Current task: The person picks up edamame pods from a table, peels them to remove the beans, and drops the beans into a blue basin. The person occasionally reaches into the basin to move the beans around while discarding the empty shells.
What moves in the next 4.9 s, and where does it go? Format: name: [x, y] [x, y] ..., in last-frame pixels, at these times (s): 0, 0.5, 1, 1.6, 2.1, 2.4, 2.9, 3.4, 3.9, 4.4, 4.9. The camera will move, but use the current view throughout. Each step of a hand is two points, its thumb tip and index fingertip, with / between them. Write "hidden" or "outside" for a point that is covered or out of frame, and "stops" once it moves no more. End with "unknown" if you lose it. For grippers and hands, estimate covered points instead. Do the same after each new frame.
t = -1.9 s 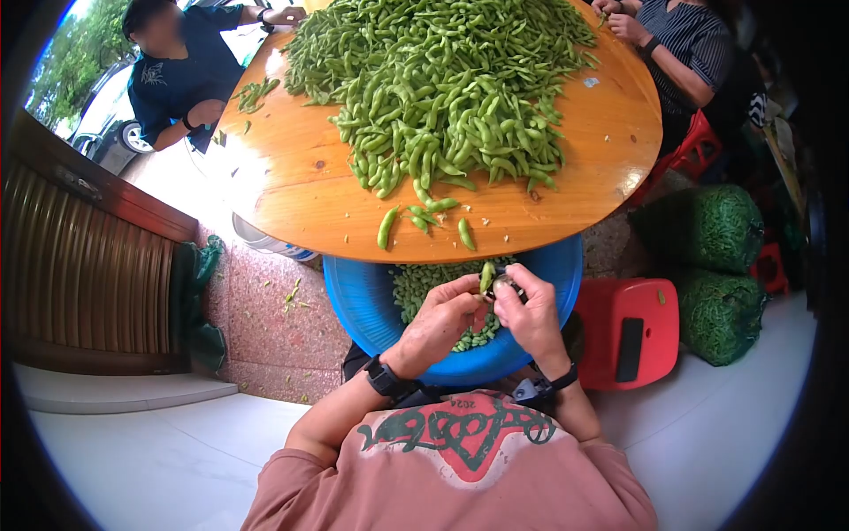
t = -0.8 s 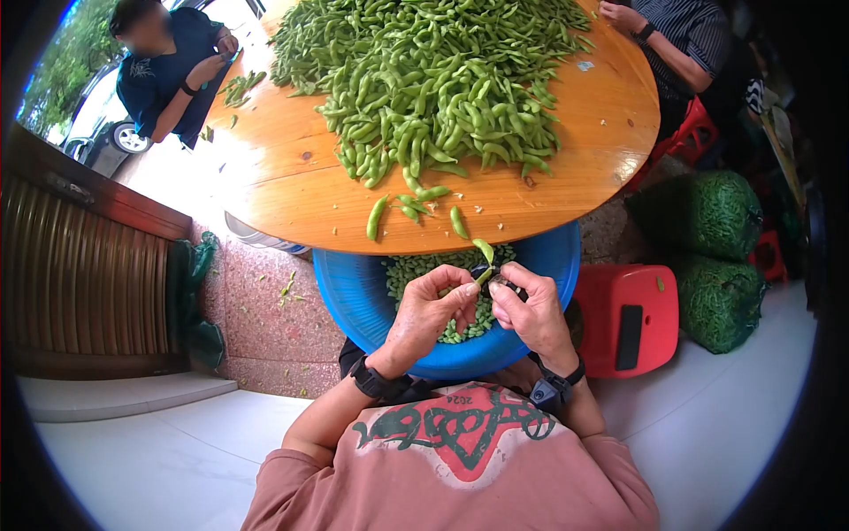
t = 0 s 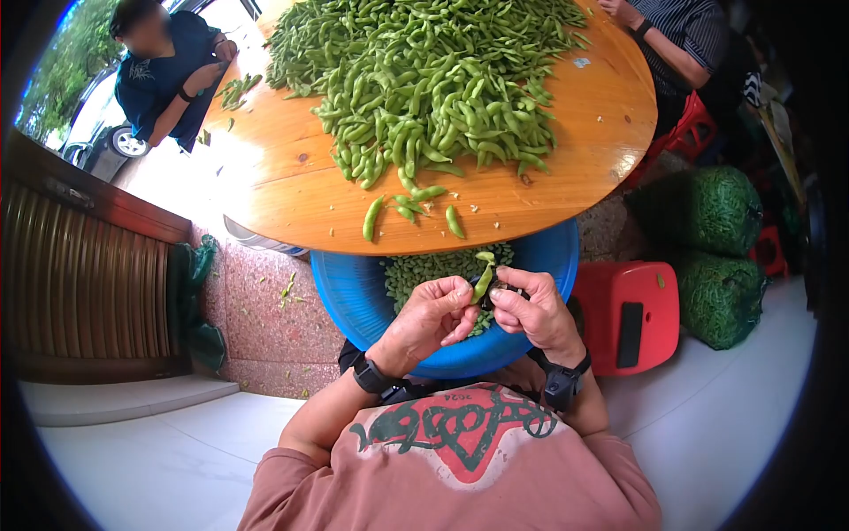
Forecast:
small black peeling tool: [499, 284] [495, 290] [483, 291] [603, 300] [520, 264] [536, 264] [544, 277] [540, 276] [546, 276] [533, 266] [507, 274]
green edamame pod: [484, 277] [480, 270] [472, 268] [588, 284] hidden hidden hidden hidden hidden hidden hidden
short green edamame pod: [454, 222] [454, 222] [454, 222] [452, 218] hidden hidden hidden hidden hidden [487, 273] [487, 277]
left hand: [467, 286]/[470, 297] [470, 285]/[460, 290] [461, 279]/[468, 291] [438, 256]/[459, 242] [473, 263]/[473, 261] [470, 297]/[477, 289] [493, 316]/[489, 315] [469, 269]/[492, 254] [498, 297]/[497, 293] [475, 270]/[482, 279] [476, 281]/[478, 285]
right hand: [495, 292]/[484, 295] [483, 293]/[480, 288] [477, 291]/[477, 282] [599, 299]/[598, 292] [518, 273]/[510, 269] [529, 268]/[522, 266] [535, 281]/[531, 284] [532, 280]/[529, 285] [537, 280]/[533, 283] [524, 276]/[518, 276] [501, 284]/[493, 281]

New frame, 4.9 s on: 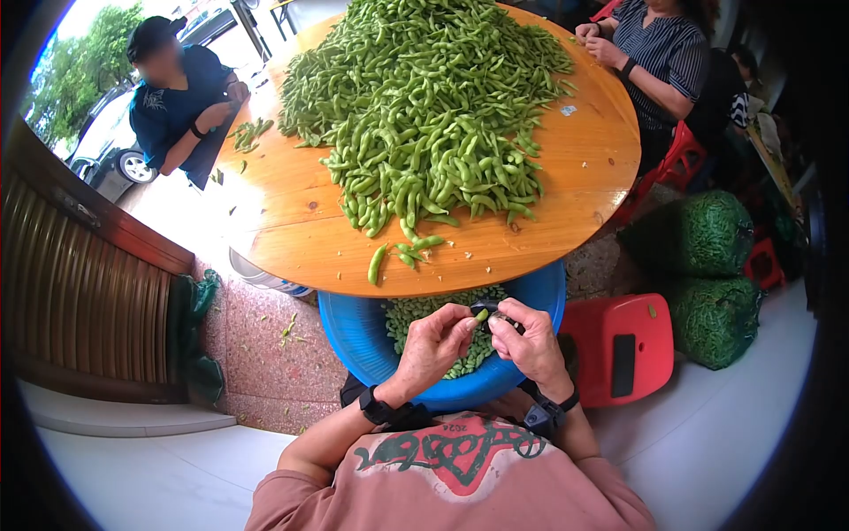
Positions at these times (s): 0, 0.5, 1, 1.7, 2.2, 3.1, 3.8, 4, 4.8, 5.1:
small black peeling tool: [497, 312] [500, 314] [491, 316] [477, 323] [496, 303] [481, 313] [479, 315] [484, 314] [482, 338] [480, 336]
short green edamame pod: [480, 316] [482, 319] [475, 320] [459, 319] [479, 311] hidden hidden hidden hidden hidden
long green edamame pod: [375, 264] [375, 264] [375, 264] [375, 264] [375, 264] [375, 264] [458, 299] [467, 303] [463, 330] [463, 336]
left hand: [470, 319]/[472, 323] [472, 322]/[469, 327] [475, 326]/[461, 339] [459, 323]/[463, 335] [467, 332]/[478, 324] [360, 274]/[353, 263] [454, 311]/[446, 311] [462, 316]/[451, 318] [470, 339]/[464, 328] [459, 336]/[467, 327]
right hand: [492, 321]/[485, 319] [495, 324]/[488, 322] [488, 327]/[482, 324] [473, 326]/[473, 319] [495, 312]/[491, 314] [485, 320]/[484, 314] [472, 318]/[463, 319] [477, 317]/[467, 320] [473, 345]/[469, 339] [474, 340]/[472, 338]

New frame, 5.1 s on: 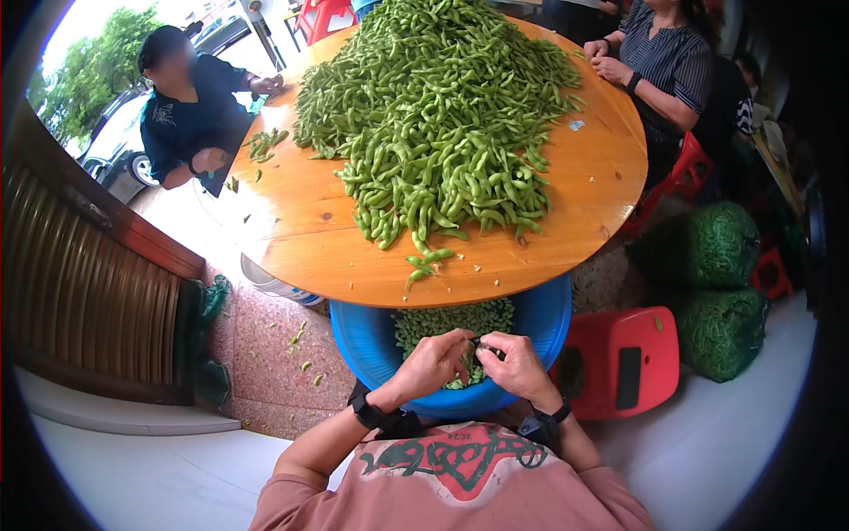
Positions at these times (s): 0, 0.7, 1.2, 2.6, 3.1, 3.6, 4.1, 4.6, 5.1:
small black peeling tool: [487, 346] [491, 335] [495, 327] [489, 325] [485, 332] [507, 335] [478, 324] [613, 328] [489, 324]
long green edamame pod: [471, 346] [472, 320] [473, 332] hidden hidden hidden hidden hidden hidden
small green edamame pod: [419, 273] [419, 273] [419, 273] [474, 331] [475, 343] [469, 340] [463, 336] hidden hidden
green edamame pod: [421, 264] [421, 264] [421, 264] [421, 264] [421, 264] [421, 264] [421, 264] [421, 263] [475, 320]
left hand: [467, 346]/[474, 338] [477, 351]/[472, 343] [468, 335]/[480, 336] [466, 337]/[465, 340] [467, 341]/[471, 348] [443, 348]/[433, 348] [460, 338]/[462, 348] [410, 268]/[415, 254] [464, 333]/[455, 328]
right hand: [481, 350]/[479, 349] [478, 333]/[479, 329] [486, 330]/[480, 333] [486, 335]/[477, 334] [483, 343]/[478, 341] [503, 342]/[502, 330] [467, 335]/[470, 322] [603, 327]/[609, 323] [482, 332]/[473, 331]

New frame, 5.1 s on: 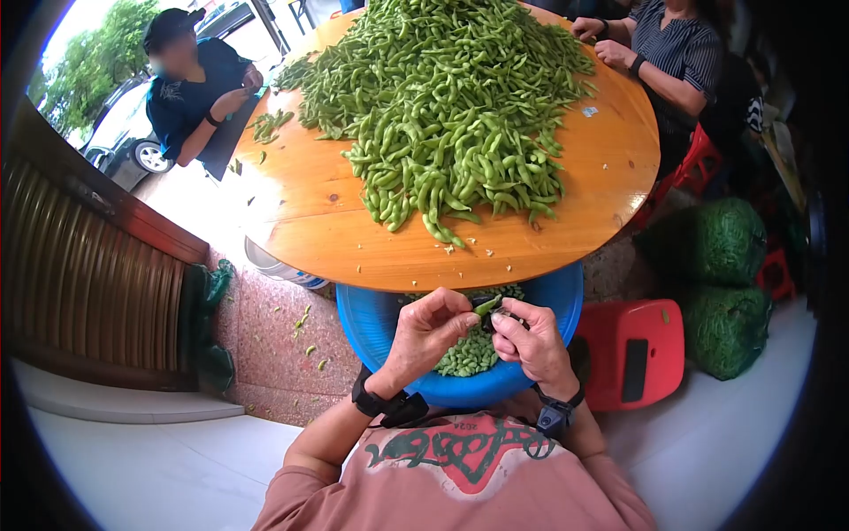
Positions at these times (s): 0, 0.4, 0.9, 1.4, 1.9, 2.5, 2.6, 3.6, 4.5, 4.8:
small black peeling tool: [501, 311] [501, 316] [496, 319] [501, 331] [494, 332] [607, 330] [612, 338] [511, 311] [502, 314] [501, 315]
green edamame pod: [487, 307] [491, 319] [493, 323] [484, 325] [476, 323] [585, 329] [595, 338] hidden hidden hidden
green edamame pod: [452, 239] [452, 239] [452, 239] [452, 239] [452, 239] [452, 239] [452, 239] [490, 306] [483, 319] [480, 322]
left hand: [475, 320]/[467, 314] [481, 329]/[471, 323] [488, 335]/[486, 308] [475, 339]/[478, 322] [465, 325]/[472, 313] [448, 358]/[469, 337] [450, 353]/[468, 340] [479, 307]/[483, 313] [488, 321]/[484, 332] [476, 320]/[479, 341]
right hand: [495, 320]/[485, 318] [503, 323]/[496, 323] [505, 327]/[496, 326] [491, 334]/[485, 337] [483, 330]/[485, 326] [594, 336]/[588, 341] [611, 341]/[608, 344] [505, 315]/[495, 312] [500, 320]/[493, 320] [495, 330]/[490, 323]

